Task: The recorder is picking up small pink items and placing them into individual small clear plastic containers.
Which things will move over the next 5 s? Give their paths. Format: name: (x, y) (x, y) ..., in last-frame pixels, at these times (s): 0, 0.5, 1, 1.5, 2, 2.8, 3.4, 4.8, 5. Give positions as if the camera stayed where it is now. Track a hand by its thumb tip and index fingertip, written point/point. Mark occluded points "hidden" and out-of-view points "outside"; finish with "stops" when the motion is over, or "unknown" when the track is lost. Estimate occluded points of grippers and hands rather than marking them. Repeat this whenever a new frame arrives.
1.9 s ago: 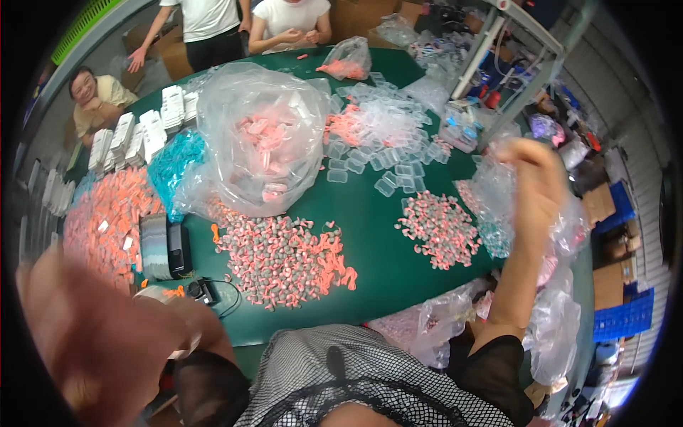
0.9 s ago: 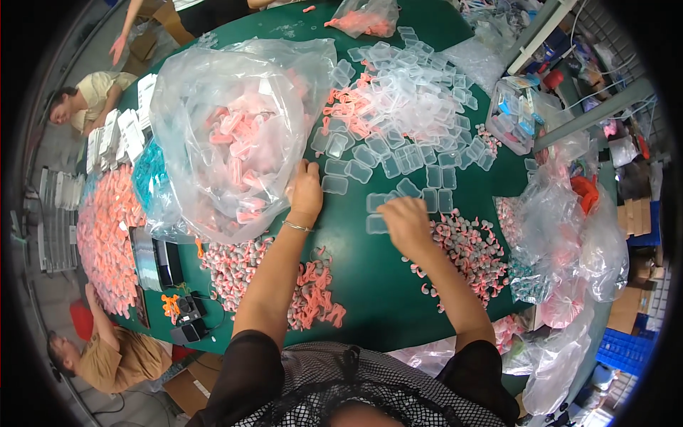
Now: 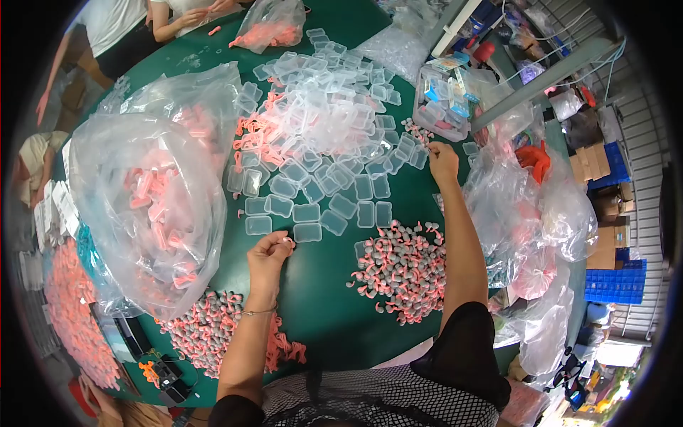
small clear hinged plastic case: (307, 223) (307, 223) (307, 223) (308, 226) (312, 224) (305, 230) (306, 235) (282, 262) hidden
pink and grey earplug: (289, 242) (297, 236) (308, 232) hidden hidden hidden hidden hidden hidden
pink and grey earplug: (431, 149) (443, 161) (316, 231) hidden hidden hidden hidden hidden hidden
left hand: (287, 241)/(286, 233) (296, 236)/(295, 231) (305, 232)/(302, 229) (310, 246)/(302, 227) (314, 245)/(306, 225) (311, 249)/(300, 229) (309, 252)/(299, 231) (271, 270)/(268, 259) (174, 228)/(164, 219)
right hand: (431, 151)/(430, 145) (430, 160)/(432, 157) (318, 232)/(320, 226) (284, 180)/(283, 176) (249, 153)/(244, 149) (316, 234)/(315, 228) (316, 220)/(309, 211) (290, 261)/(279, 244) (287, 222)/(284, 207)

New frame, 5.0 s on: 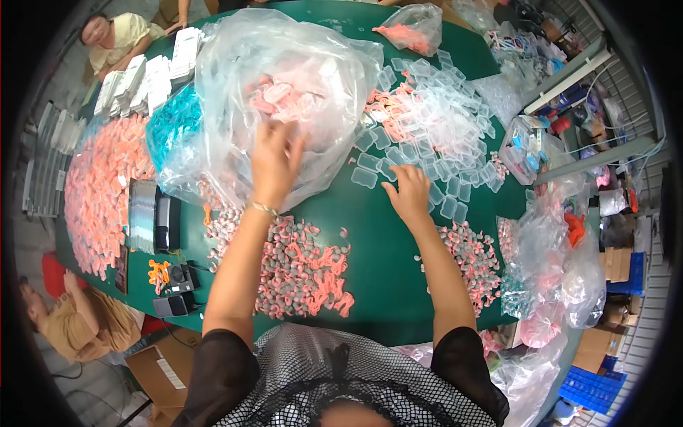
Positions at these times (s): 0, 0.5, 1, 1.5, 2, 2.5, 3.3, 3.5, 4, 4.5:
small clear hinged plastic case: (390, 167) (393, 202) (391, 203) stops
pink and grey earplug: hidden hidden hidden (500, 183) (414, 215) (392, 213) hidden hidden hidden hidden
small coiled pink cord: hidden hidden hidden hidden hidden hidden hidden hidden (384, 97) (395, 196)
left hand: (303, 138)/(297, 126) (352, 183)/(355, 175) (341, 163)/(344, 158) (335, 168)/(338, 166) (383, 204)/(385, 201) (382, 213)/(383, 208) (379, 217)/(383, 197) stops
right hand: (384, 187)/(389, 173) (394, 222)/(395, 215) (490, 189)/(491, 186) (498, 182)/(500, 181) (416, 217)/(418, 206) (390, 219)/(395, 211) (397, 191)/(399, 188) (394, 124)/(393, 121) (388, 104)/(385, 101) (402, 194)/(403, 192)

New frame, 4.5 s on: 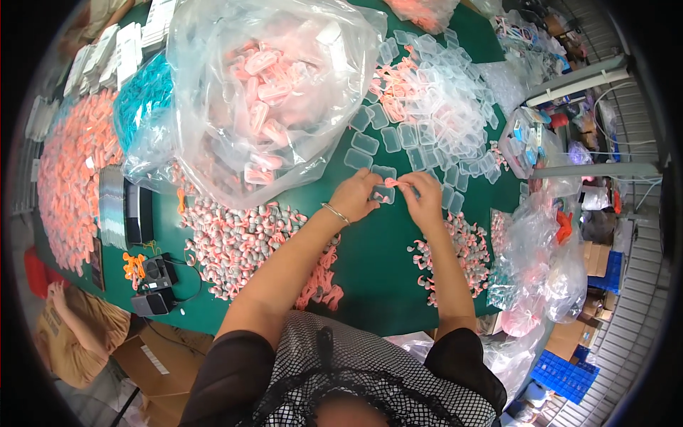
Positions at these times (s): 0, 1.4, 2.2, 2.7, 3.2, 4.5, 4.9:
small clear hinged plastic case: (383, 186) (390, 198) hidden hidden hidden hidden hidden
small clear hinged plastic case: (362, 152) (362, 152) (367, 161) (387, 187) stops
left hand: (376, 205)/(380, 182) (384, 202)/(384, 191) (286, 89)/(284, 78) (346, 132)/(346, 122) (346, 142)/(344, 138) (368, 198)/(369, 192) (367, 206)/(373, 180)
right hand: (401, 180)/(402, 178) (392, 204)/(392, 192) (368, 180)/(372, 162) (382, 207)/(389, 190) (505, 172)/(506, 169) (383, 201)/(382, 196) (398, 121)/(395, 114)

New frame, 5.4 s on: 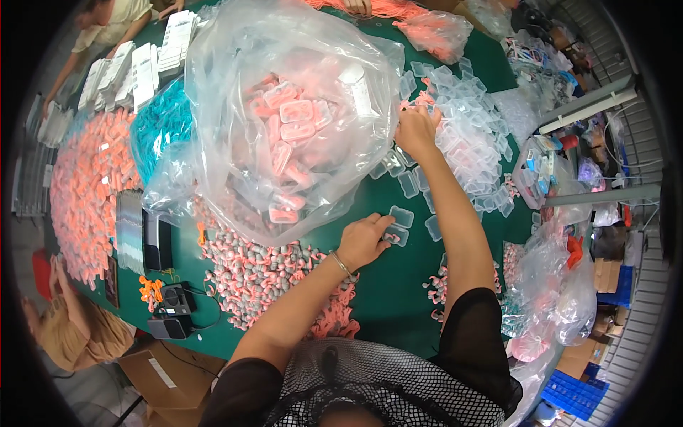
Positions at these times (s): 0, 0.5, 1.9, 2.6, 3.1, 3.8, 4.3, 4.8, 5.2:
small coiled pink cord: hidden (404, 113) (397, 229) hidden hidden hidden hidden hidden hidden
crumpled clear bag with a few small parts: (415, 376) (415, 376) (415, 376) (415, 376) (415, 376) (420, 374) (415, 358) (412, 352) (421, 370)
left hand: (387, 244)/(392, 220) (389, 247)/(393, 223) (388, 238)/(397, 203) (346, 179)/(342, 176) (309, 123)/(313, 105) (394, 366)/(404, 358) (382, 366)/(386, 362) (375, 359)/(380, 356) (389, 381)/(394, 379)
right hand: (399, 126)/(399, 121) (401, 120)/(401, 117) (409, 227)/(411, 212) (404, 258)/(417, 237) (397, 373)/(399, 369) (403, 366)/(402, 360) (385, 321)/(388, 317) (386, 338)/(391, 336) (406, 365)/(410, 360)

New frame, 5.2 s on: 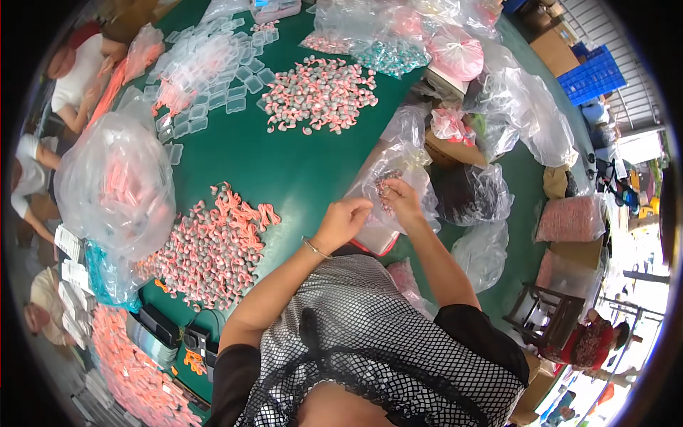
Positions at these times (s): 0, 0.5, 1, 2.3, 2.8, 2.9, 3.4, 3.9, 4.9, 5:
clear plastic bag of pink earplugs: (344, 23) (344, 23) (344, 23) (340, 13) (358, 23) (353, 26) (360, 32) (356, 38) (379, 42) (379, 41)
left hand: (366, 211)/(368, 206) (384, 194)/(384, 192) (368, 190)/(369, 185) (318, 47)/(313, 45) (342, 41)/(342, 39) (348, 40)/(347, 39) (368, 46)/(368, 40) (371, 54)/(372, 50) (353, 27)/(353, 27) (352, 28)/(353, 27)
right hand: (384, 189)/(383, 183) (391, 193)/(391, 183) (392, 189)/(388, 184) (366, 47)/(365, 45) (408, 60)/(406, 51) (391, 41)/(379, 30) (349, 46)/(350, 46) (315, 56)/(323, 45) (332, 45)/(329, 42) (341, 43)/(338, 40)

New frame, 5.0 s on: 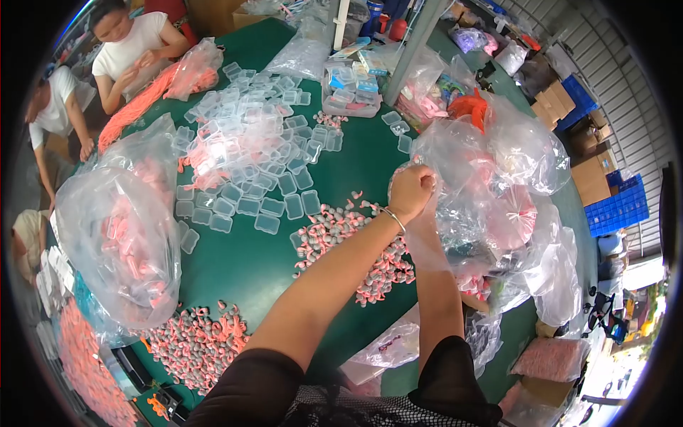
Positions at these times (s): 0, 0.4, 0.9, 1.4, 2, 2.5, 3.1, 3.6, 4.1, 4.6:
clear plastic bag of pink earplugs: (446, 192) (441, 191) (435, 166) (402, 153) (397, 137) (403, 138) (388, 146) stops
handful of pink and grey earplugs: hidden hidden (433, 170) (443, 156) (450, 147) (462, 156) (464, 180) (280, 236) (218, 231) (217, 237)
left hand: (428, 179)/(429, 177) (420, 166)/(425, 162) (398, 150)/(402, 145) (361, 178)/(349, 156) (413, 183)/(422, 147) (409, 184)/(405, 148) (403, 204)/(407, 196) (250, 235)/(261, 229) (203, 239)/(210, 230) (208, 240)/(210, 230)
right hand: (407, 178)/(405, 171) (401, 191)/(400, 181) (420, 178)/(423, 163) (428, 144)/(431, 137) (448, 127)/(453, 123) (463, 135)/(467, 130) (460, 157)/(466, 152) (260, 225)/(262, 216) (215, 230)/(211, 222) (215, 238)/(213, 223)

